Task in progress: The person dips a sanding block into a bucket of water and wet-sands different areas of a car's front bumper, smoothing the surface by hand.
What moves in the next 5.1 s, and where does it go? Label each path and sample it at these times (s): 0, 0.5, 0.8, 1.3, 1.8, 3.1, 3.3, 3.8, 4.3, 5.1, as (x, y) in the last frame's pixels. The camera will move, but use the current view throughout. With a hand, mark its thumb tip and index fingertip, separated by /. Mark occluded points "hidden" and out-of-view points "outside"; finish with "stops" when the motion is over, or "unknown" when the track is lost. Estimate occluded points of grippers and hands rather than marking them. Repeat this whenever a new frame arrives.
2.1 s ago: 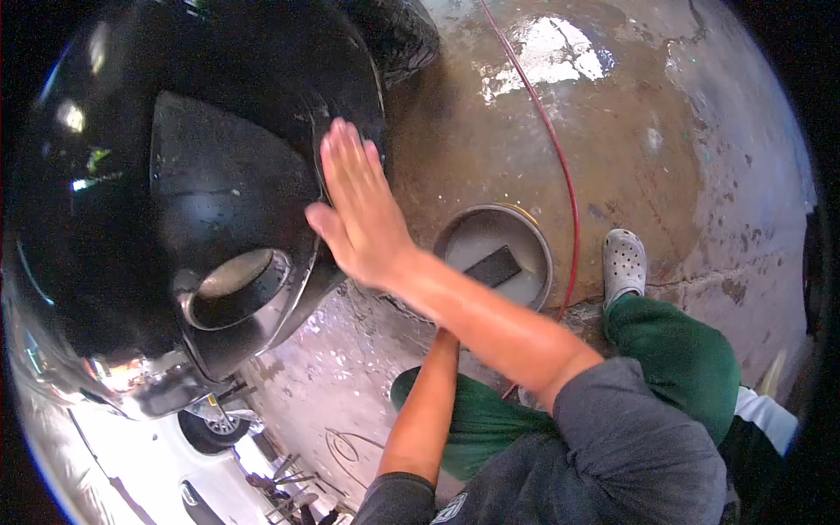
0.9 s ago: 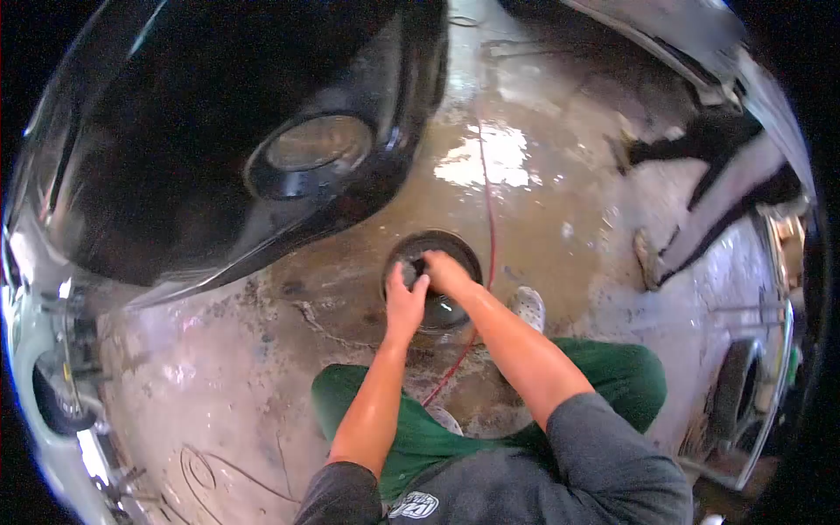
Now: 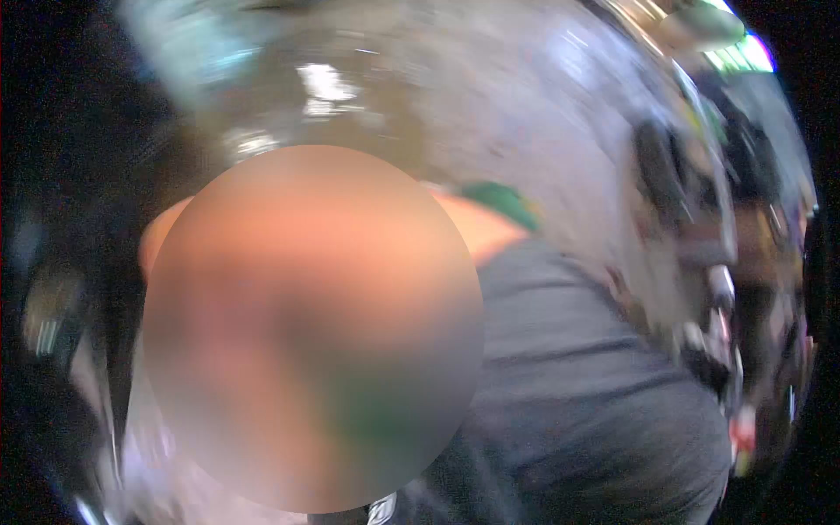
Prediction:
dark sandpaper sheet: hidden hidden (251, 260) (149, 175) (148, 223) (127, 296) (129, 300) (125, 285) (126, 279) (127, 221)
left hand: (167, 325)/(203, 271) (259, 267)/(242, 255) (255, 254)/(247, 259) (166, 206)/(140, 173) (163, 269)/(142, 230) (135, 342)/(122, 305) (133, 348)/(117, 309) (121, 338)/(108, 282) (123, 325)/(108, 264) (121, 265)/(106, 212)
right hand: (197, 267)/(198, 262) (242, 203)/(242, 204) (239, 189)/(241, 190) (206, 223)/(204, 222) (231, 190)/(226, 179) (231, 257)/(202, 241) (230, 258)/(201, 242) (230, 254)/(202, 241) stops

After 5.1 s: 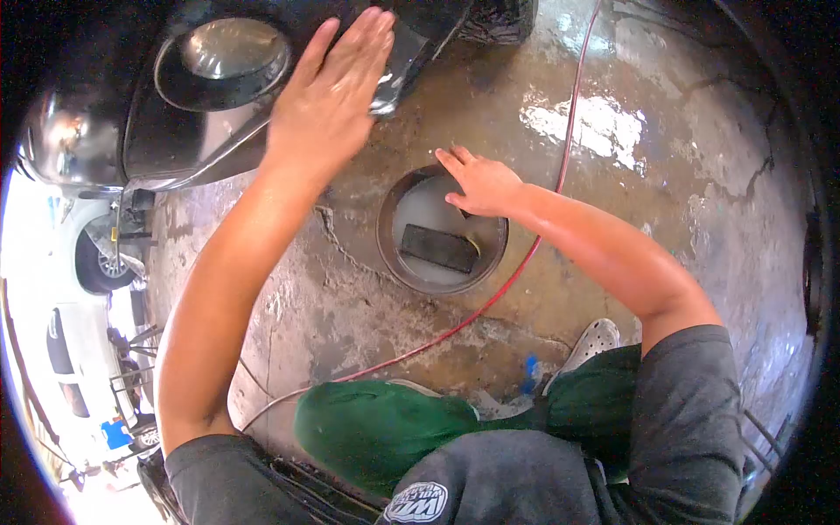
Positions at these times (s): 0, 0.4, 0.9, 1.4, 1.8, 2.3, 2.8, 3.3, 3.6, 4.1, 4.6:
dark sandpaper sheet: (398, 68) (383, 81) (293, 145) (439, 213) (435, 194) (458, 148) (448, 155) (469, 167) (459, 220) outside hidden
left hand: (349, 94)/(385, 36) (330, 111)/(370, 53) (252, 168)/(277, 125) (432, 241)/(437, 210) (431, 199)/(433, 194) (407, 156)/(386, 148) (430, 160)/(431, 156) (431, 156)/(435, 162) (387, 169)/(389, 168) (411, 161)/(411, 170) (405, 162)/(405, 175)
right hand: (451, 195)/(443, 150) (450, 195)/(442, 151) (448, 191)/(440, 150) (451, 186)/(433, 149) (445, 186)/(445, 155) (456, 138)/(463, 137) (431, 143)/(440, 140) (445, 160)/(453, 157) (471, 226)/(472, 223) outside unknown

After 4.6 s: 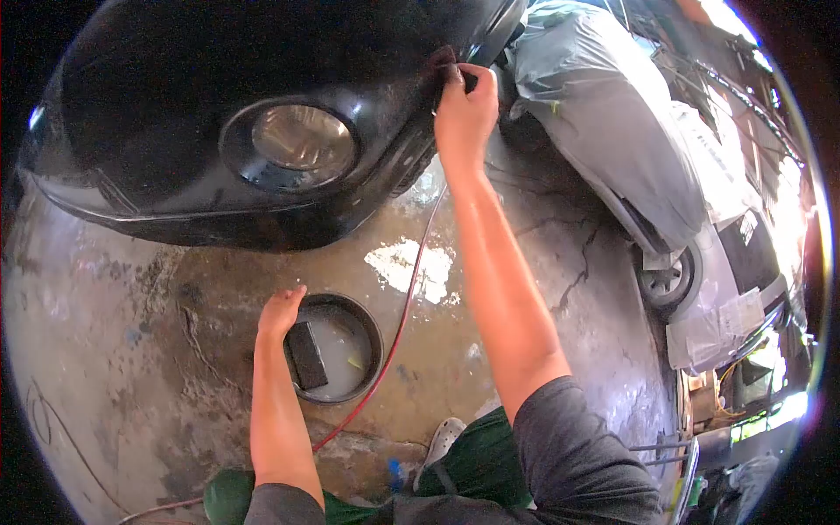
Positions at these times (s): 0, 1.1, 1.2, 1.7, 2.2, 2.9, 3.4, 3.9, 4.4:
dark sandpaper sheet: (455, 76) (416, 151) (415, 151) (452, 96) (454, 98) (441, 108) (456, 95) (454, 92) (408, 194)
right hand: (452, 69)/(456, 73) (405, 132)/(419, 137) (404, 136)/(416, 140) (435, 84)/(448, 87) (439, 80)/(450, 82) (425, 93)/(438, 96) (441, 83)/(453, 93) (441, 76)/(453, 86) (404, 165)/(404, 174)

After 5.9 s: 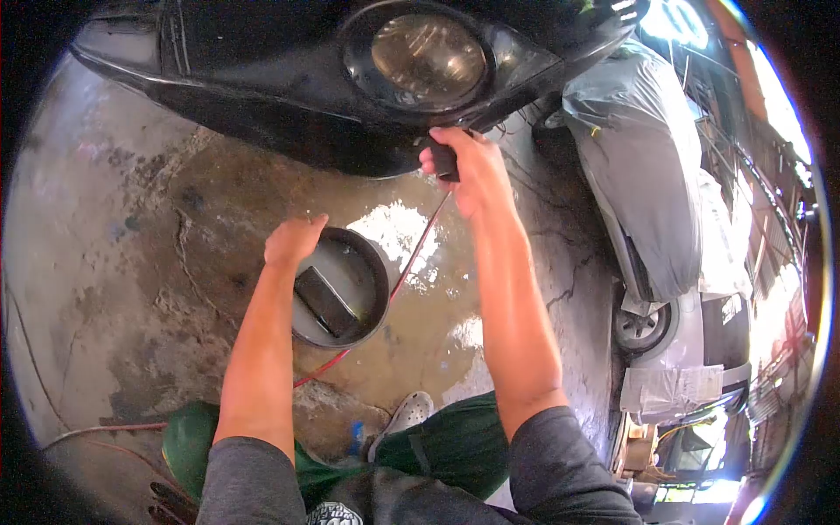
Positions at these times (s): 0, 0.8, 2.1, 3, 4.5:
dark sandpaper sheet: (442, 156) (471, 146) (534, 125) (543, 98) (427, 143)
right hand: (438, 131)/(436, 133) (462, 121)/(458, 123) (523, 108)/(520, 108) (540, 85)/(542, 86) (425, 154)/(417, 136)

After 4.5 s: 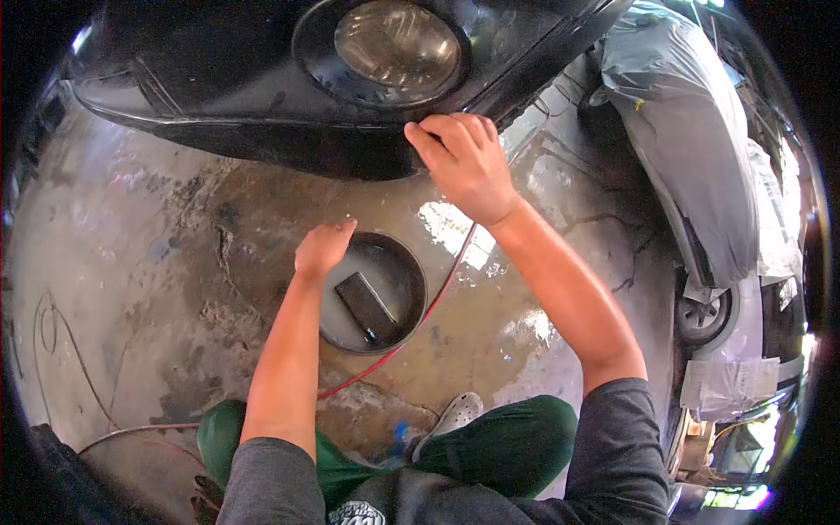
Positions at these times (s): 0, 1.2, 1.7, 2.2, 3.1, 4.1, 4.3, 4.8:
dark sandpaper sheet: (428, 136) hidden hidden hidden hidden (506, 102) (569, 40) (454, 190)
left hand: (353, 221)/(342, 233) (352, 221)/(341, 231) (351, 221)/(342, 230) (353, 221)/(340, 229) (352, 220)/(338, 228) (353, 220)/(334, 228) (354, 222)/(334, 232) (422, 213)/(414, 203)
right hand: (430, 149)/(413, 131) (380, 158)/(359, 139) (377, 162)/(363, 147) (457, 145)/(442, 126) (383, 280)/(383, 277) (493, 85)/(504, 90) (557, 23)/(569, 34) (443, 189)/(458, 184)

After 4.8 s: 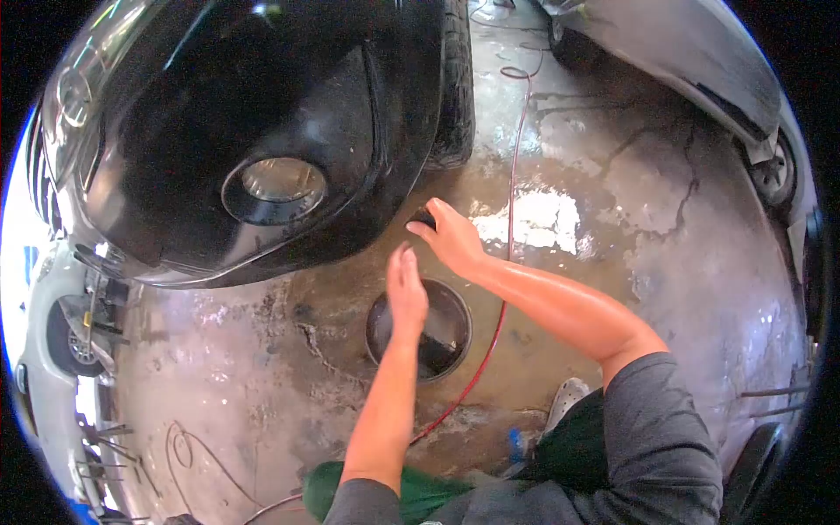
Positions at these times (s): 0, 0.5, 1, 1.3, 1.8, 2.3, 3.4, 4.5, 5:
dark sandpaper sheet: (424, 219) (392, 174) (325, 88) (334, 69) (373, 37) (363, 52) (381, 29) (384, 45) (372, 8)
left hand: (406, 253)/(406, 246) (419, 326)/(414, 322) (355, 88)/(330, 74) (351, 69)/(339, 55) (375, 40)/(376, 28) (363, 56)/(365, 44) (386, 36)/(379, 26) (376, 50)/(385, 40) (365, 19)/(374, 10)
right hand: (412, 225)/(427, 212) (423, 239)/(414, 228) (394, 303)/(397, 289) (401, 303)/(399, 286) (406, 296)/(400, 288) stops

